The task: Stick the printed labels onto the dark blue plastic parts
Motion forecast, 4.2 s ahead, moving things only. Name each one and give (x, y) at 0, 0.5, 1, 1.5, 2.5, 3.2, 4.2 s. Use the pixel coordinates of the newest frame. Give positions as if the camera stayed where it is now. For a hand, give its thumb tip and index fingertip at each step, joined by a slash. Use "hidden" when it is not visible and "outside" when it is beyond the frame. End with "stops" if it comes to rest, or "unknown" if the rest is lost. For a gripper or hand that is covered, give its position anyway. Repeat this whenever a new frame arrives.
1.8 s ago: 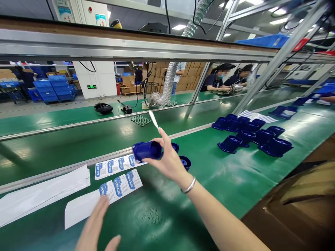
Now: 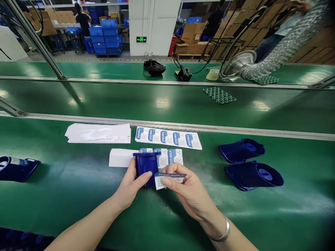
blue and white printed label: (170, 181) (168, 176) (166, 175) (166, 175) (166, 175) (166, 174) (163, 173)
left hand: (149, 170)/(146, 154) (148, 169)/(147, 154) (148, 170)/(145, 154) (148, 171)/(145, 154) (155, 176)/(146, 154) (155, 177)/(147, 155) (151, 165)/(147, 153)
right hand: (163, 179)/(168, 177) (161, 175)/(167, 177) (161, 174)/(166, 175) (160, 174)/(165, 174) (161, 173)/(166, 174) (161, 173)/(162, 168) (161, 171)/(160, 167)

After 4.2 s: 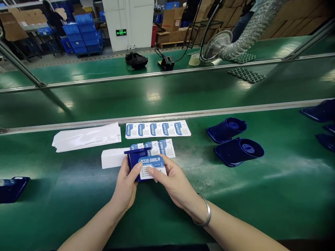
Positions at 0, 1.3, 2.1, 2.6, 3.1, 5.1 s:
dark blue plastic part: (139, 164) (137, 167) (154, 189) (153, 189) (157, 176) (7, 195)
blue and white printed label: (152, 167) (143, 173) (150, 194) (150, 195) (150, 180) hidden
left hand: (141, 162)/(137, 150) (128, 165)/(133, 153) (142, 165)/(160, 178) (150, 172)/(158, 175) (159, 180)/(153, 166) (66, 175)/(39, 159)
right hand: (149, 166)/(150, 162) (158, 160)/(165, 176) (164, 178)/(143, 161) (158, 176)/(144, 162) (152, 165)/(152, 149) (146, 153)/(146, 140)

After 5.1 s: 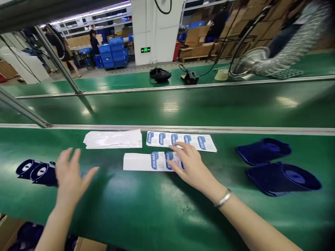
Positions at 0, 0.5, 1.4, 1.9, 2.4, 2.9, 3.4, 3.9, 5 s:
dark blue plastic part: (282, 178) (282, 178) (204, 170) (156, 169) (166, 172) (162, 171) (165, 171) stops
blue and white printed label: (158, 161) (179, 168) (264, 143) (228, 165) (205, 179) (193, 175) (189, 181) (185, 178) (185, 177)
left hand: (95, 166)/(80, 149) (153, 181)/(149, 157) (177, 174)/(197, 173) (146, 161)/(158, 153) (164, 172)/(168, 160) (164, 167)/(159, 153) (167, 171)/(156, 151) (166, 172)/(156, 154) (167, 172)/(156, 154)
right hand: (169, 159)/(169, 147) (183, 169)/(180, 171) (198, 181)/(248, 154) unknown

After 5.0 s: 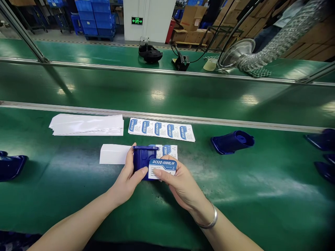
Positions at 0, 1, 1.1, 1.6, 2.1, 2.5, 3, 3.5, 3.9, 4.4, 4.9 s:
blue and white printed label: (162, 169) (163, 169) (163, 169) (163, 168) (163, 169) (164, 168) (163, 168) (159, 169) (162, 163) (154, 163) (157, 165)
left hand: (144, 164)/(136, 144) (151, 170)/(136, 144) (152, 170)/(136, 144) (152, 169)/(137, 143) (152, 169)/(137, 143) (153, 169)/(135, 142) (152, 170)/(136, 143) (147, 161)/(134, 145) (149, 164)/(137, 145) (144, 163)/(140, 149) (146, 167)/(140, 150)
right hand: (155, 170)/(159, 166) (155, 170)/(159, 167) (156, 170)/(160, 167) (157, 168)/(160, 165) (157, 169)/(160, 165) (157, 168)/(159, 164) (157, 168)/(157, 162) (152, 169)/(152, 164) (162, 163)/(158, 160) (172, 158)/(177, 169) (172, 161)/(180, 174)

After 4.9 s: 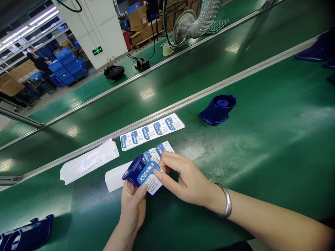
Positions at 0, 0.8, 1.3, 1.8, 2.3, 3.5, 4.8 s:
dark blue plastic part: (142, 174) (142, 179) (140, 177) (151, 187) (153, 186) (147, 198) (146, 198)
blue and white printed label: (150, 177) (147, 183) (143, 181) (152, 189) (153, 185) (150, 201) (149, 200)
left hand: (143, 183)/(137, 166) (141, 187)/(134, 168) (131, 179)/(139, 167) (142, 175)/(163, 178) (143, 175)/(157, 173) (146, 177)/(152, 177) (152, 186)/(155, 178)
right hand: (156, 170)/(168, 178) (154, 168)/(167, 180) (155, 163)/(153, 163) (154, 163)/(144, 160) (155, 162)/(150, 152) (158, 197)/(145, 173) (153, 192)/(141, 177)

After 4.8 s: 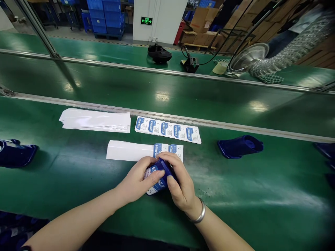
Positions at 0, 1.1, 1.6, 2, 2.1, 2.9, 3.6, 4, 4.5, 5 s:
dark blue plastic part: (159, 176) (161, 174) (137, 167) (46, 165) (43, 164) (23, 156) stops
dark blue plastic part: (240, 146) (240, 146) (240, 146) (240, 146) (240, 146) (240, 146) (259, 132) (145, 142) (143, 159) (141, 159)
blue and white printed label: (155, 179) (157, 175) (133, 169) hidden hidden hidden hidden hidden hidden hidden
blue and white printed label: (161, 149) (161, 149) (161, 149) (161, 149) (161, 149) (162, 156) outside (127, 143) (180, 151) (179, 154)
left hand: (163, 170)/(163, 165) (163, 168)/(168, 165) (141, 186)/(134, 158) (55, 163)/(40, 151) (44, 161)/(32, 151) (146, 167)/(147, 144) (156, 163)/(154, 140) unknown
right hand: (168, 176)/(159, 158) (167, 158)/(159, 152) (172, 154)/(160, 152) unknown

